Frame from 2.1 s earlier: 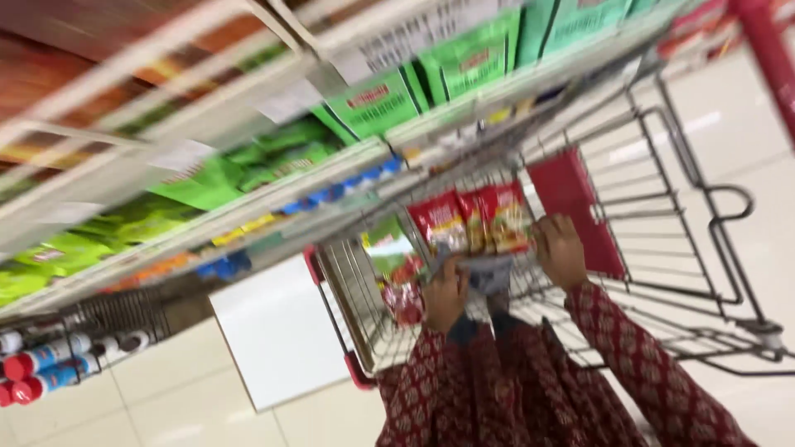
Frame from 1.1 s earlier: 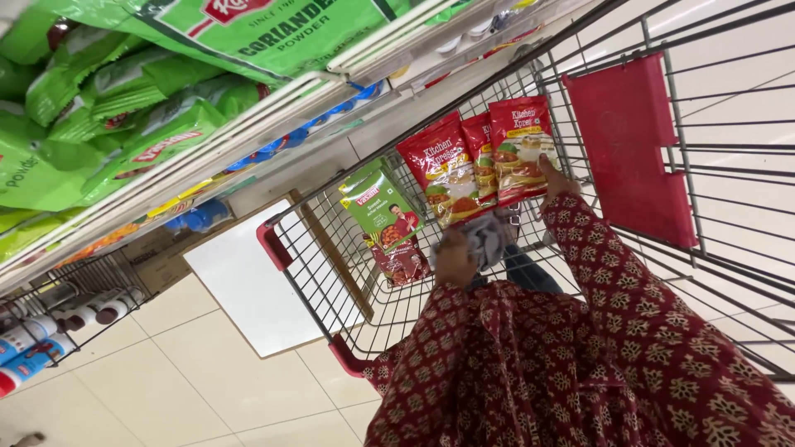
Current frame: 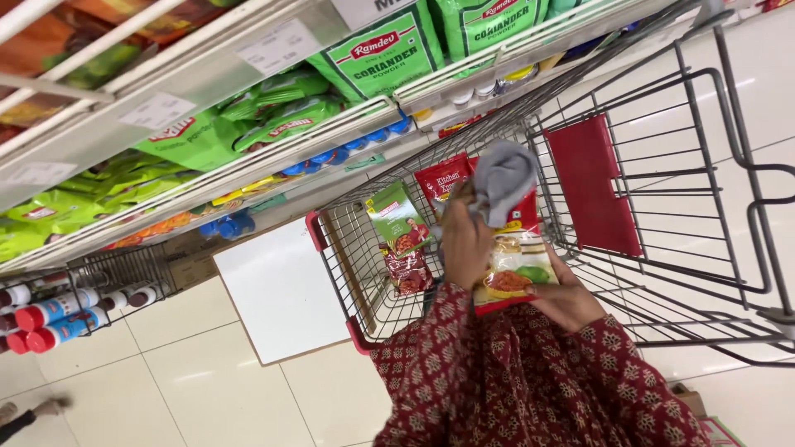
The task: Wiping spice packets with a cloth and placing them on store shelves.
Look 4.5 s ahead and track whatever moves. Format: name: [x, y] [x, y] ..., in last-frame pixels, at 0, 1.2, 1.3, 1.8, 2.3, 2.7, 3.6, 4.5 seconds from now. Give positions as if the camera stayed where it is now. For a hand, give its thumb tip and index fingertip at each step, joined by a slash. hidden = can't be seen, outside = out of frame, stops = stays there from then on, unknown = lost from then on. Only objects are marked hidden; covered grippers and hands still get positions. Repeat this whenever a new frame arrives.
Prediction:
grey cloth: [502, 178] [525, 280] [531, 268] [536, 298] [462, 298] [461, 290] [512, 350] [535, 367]
red Kitchen Xpress spice packet: [512, 255] [549, 240] [550, 296] [565, 238] [572, 290] [587, 293] [581, 279] [583, 275]
left hand: [478, 210]/[478, 197] [567, 309]/[548, 280] [567, 293]/[557, 255] [549, 337]/[560, 310] [439, 307]/[437, 288] [433, 300]/[432, 280] [551, 369]/[564, 350] [582, 390]/[601, 376]
right hand: [533, 293]/[527, 236] [547, 263]/[531, 242] [563, 262]/[549, 233] [644, 242]/[572, 216] [700, 274]/[622, 239] [719, 283]/[634, 247] [689, 281]/[637, 250] [672, 274]/[648, 239]

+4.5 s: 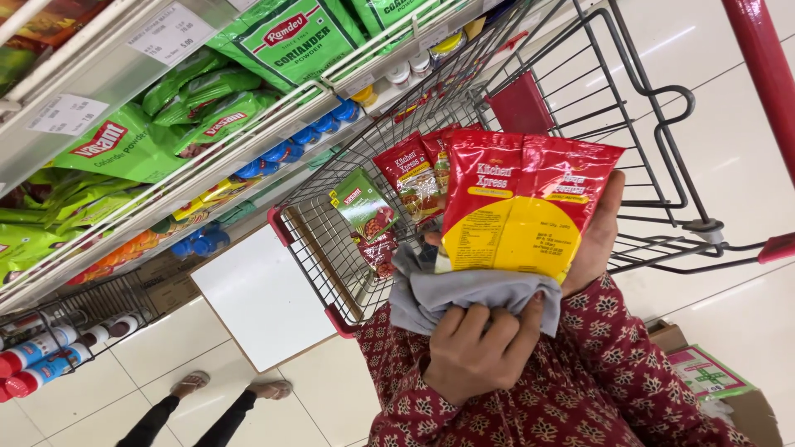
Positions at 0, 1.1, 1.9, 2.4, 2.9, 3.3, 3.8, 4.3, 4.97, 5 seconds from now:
grey cloth: [472, 298] [439, 287] [428, 287] [425, 296] [380, 271] [342, 320] stops
red Kitchen Xpress spice packet: [522, 214] [533, 217] [502, 209] [499, 203] [458, 224] [460, 235] [396, 118] hidden hidden hidden
left hand: [521, 313]/[535, 296] [479, 266]/[469, 272] [439, 251]/[450, 258] [420, 233]/[428, 245] [461, 241]/[456, 204] [445, 236]/[445, 221] [353, 110]/[359, 84] unknown
right hand: [594, 195]/[573, 168] [585, 191]/[542, 173] [530, 201]/[519, 171] [558, 183]/[526, 162] [512, 222]/[466, 227] [487, 248]/[472, 193] [444, 164]/[423, 40] unknown

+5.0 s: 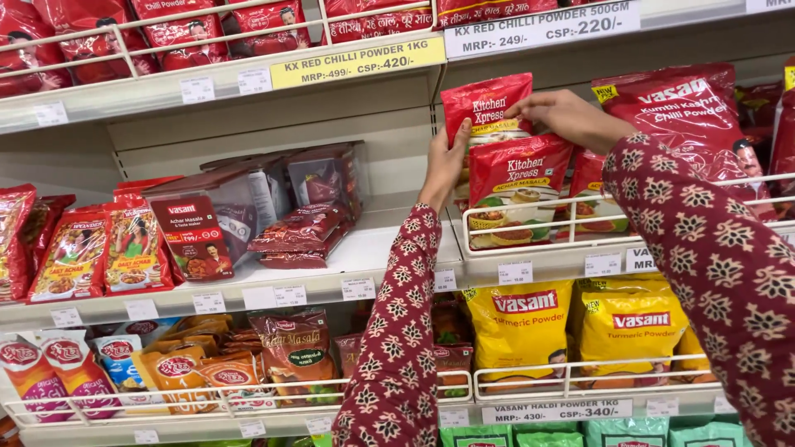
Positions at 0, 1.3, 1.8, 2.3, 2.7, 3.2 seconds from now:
left hand: [468, 121]/[474, 121] [453, 166]/[453, 161] outside outside outside outside
right hand: [525, 113]/[508, 114] [587, 109]/[599, 113] outside outside outside outside

